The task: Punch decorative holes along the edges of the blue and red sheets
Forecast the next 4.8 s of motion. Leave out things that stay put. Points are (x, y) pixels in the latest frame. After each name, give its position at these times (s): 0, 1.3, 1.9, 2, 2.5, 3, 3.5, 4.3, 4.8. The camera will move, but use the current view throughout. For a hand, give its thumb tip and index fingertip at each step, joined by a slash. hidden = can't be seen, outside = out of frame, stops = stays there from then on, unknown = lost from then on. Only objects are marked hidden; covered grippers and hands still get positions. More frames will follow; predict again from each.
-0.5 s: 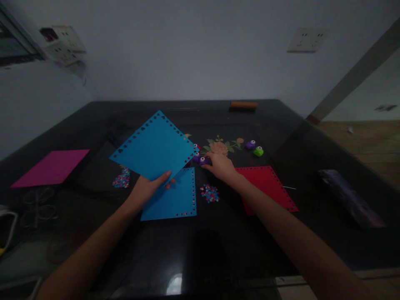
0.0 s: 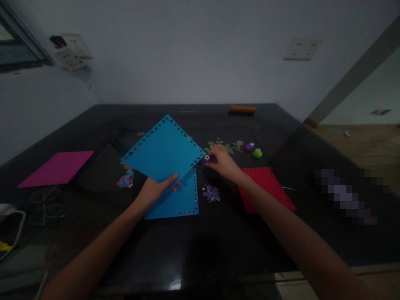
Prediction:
blue paper sheet with punched edges: (165, 152) (184, 166) (191, 171) stops
purple craft punch: (209, 158) (219, 187) stops
left hand: (180, 175)/(177, 182) (202, 192)/(202, 202) (203, 197)/(203, 206) stops
right hand: (207, 163)/(207, 159) (217, 194)/(216, 183) (213, 195)/(215, 185) (214, 195)/(215, 184) (214, 194)/(215, 183) (215, 193)/(217, 185) stops

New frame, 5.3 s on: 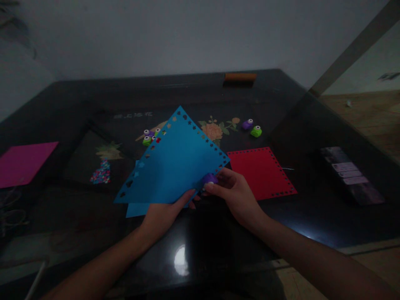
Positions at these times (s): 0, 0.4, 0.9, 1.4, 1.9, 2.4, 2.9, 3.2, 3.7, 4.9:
blue paper sheet with punched edges: (176, 161) (176, 161) (175, 161) (176, 161) (173, 162) (170, 159) (157, 150) stops
purple craft punch: (209, 180) (209, 180) (210, 179) (211, 179) (210, 179) (209, 179) (210, 175) (218, 168) (207, 180) (206, 183)
left hand: (193, 190)/(193, 201) (193, 191)/(194, 202) (192, 190)/(193, 201) (193, 191)/(194, 202) (192, 190)/(193, 202) (191, 188)/(193, 198) (183, 178)/(187, 192) stops
right hand: (204, 186)/(208, 177) (204, 186)/(207, 177) (205, 186)/(206, 177) (205, 185)/(206, 174) (205, 186)/(205, 175) (204, 186)/(203, 173) (213, 167)/(203, 169) (224, 157)/(208, 166) (207, 178)/(198, 176) (204, 187)/(196, 179)

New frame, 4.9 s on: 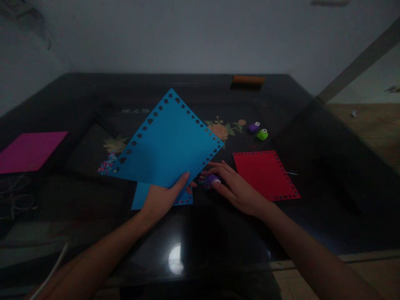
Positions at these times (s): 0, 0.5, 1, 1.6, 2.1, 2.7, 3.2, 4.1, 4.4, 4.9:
blue paper sheet with punched edges: (166, 143) (171, 144) (173, 145) (183, 150) (187, 154) (189, 155) (193, 156) (249, 157) (252, 163) (267, 162)
purple craft punch: (212, 181) (224, 168) (226, 165) (248, 137) (253, 133) (258, 139) (258, 136) hidden hidden hidden
left hand: (190, 173)/(192, 186) (191, 173)/(189, 188) (191, 174)/(190, 185) (195, 178)/(193, 190) (196, 180)/(195, 192) (202, 182)/(198, 192) (204, 183)/(200, 193) (239, 170)/(229, 176) (234, 168)/(227, 176) (243, 171)/(238, 181)
right hand: (211, 184)/(202, 176) (219, 177)/(218, 162) (222, 174)/(224, 160) (244, 141)/(245, 134) (251, 137)/(253, 130) (256, 142)/(257, 135) (256, 140)/(256, 133) (276, 156)/(275, 153) (275, 159)/(273, 154) (284, 156)/(283, 152)

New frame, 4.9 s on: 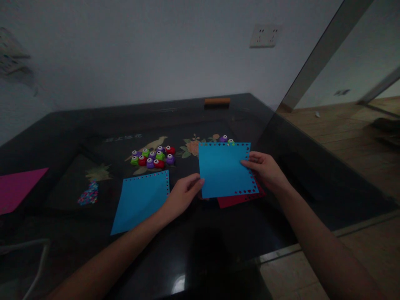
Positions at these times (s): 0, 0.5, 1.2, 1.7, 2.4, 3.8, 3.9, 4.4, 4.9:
blue paper sheet with punched edges: (227, 169) (243, 166) (236, 178) (236, 179) (235, 179) stops
left hand: (206, 180)/(205, 190) (212, 195)/(217, 197) (216, 204)/(221, 193) stops
right hand: (240, 162)/(242, 158) (254, 160)/(256, 154) (245, 170)/(245, 163) (245, 170)/(245, 163) (245, 169)/(244, 161) (247, 169)/(246, 164) stops

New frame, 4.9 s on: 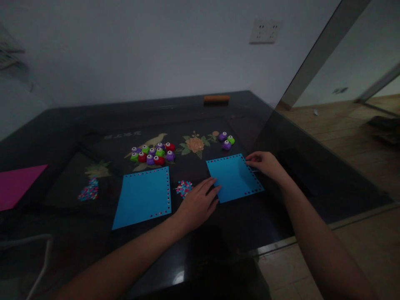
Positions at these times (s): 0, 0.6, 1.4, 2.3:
left hand: (216, 201)/(221, 188) (212, 196)/(223, 187) (137, 177)/(143, 169) (147, 188)/(146, 171)
right hand: (246, 163)/(246, 160) (246, 162)/(248, 159) (214, 160)/(213, 160) (162, 184)/(163, 169)

